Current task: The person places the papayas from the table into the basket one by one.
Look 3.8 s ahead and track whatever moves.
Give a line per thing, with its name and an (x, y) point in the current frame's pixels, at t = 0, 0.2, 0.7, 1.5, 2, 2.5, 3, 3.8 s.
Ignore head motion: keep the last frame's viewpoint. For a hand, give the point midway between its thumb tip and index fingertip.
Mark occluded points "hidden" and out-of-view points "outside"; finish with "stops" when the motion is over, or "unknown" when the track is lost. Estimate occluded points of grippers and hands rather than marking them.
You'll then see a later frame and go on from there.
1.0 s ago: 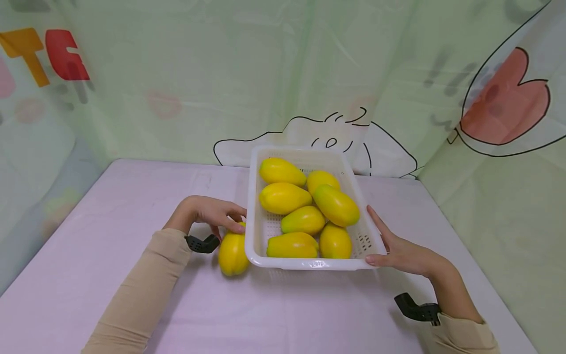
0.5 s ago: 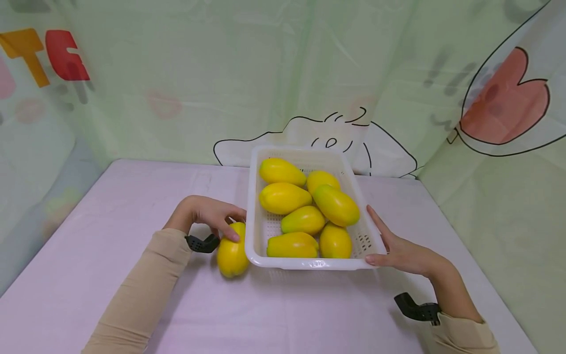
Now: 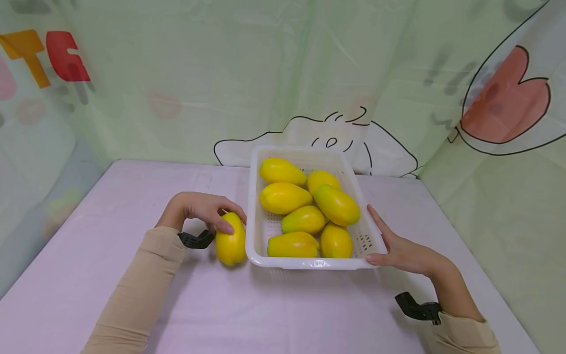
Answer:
yellow papaya: (231, 240) (231, 231) (225, 210) (222, 141) (266, 158) (276, 219) (277, 219) (278, 223)
left hand: (254, 229) (251, 221) (242, 203) (239, 145) (285, 173) (296, 226) (299, 225) (295, 238)

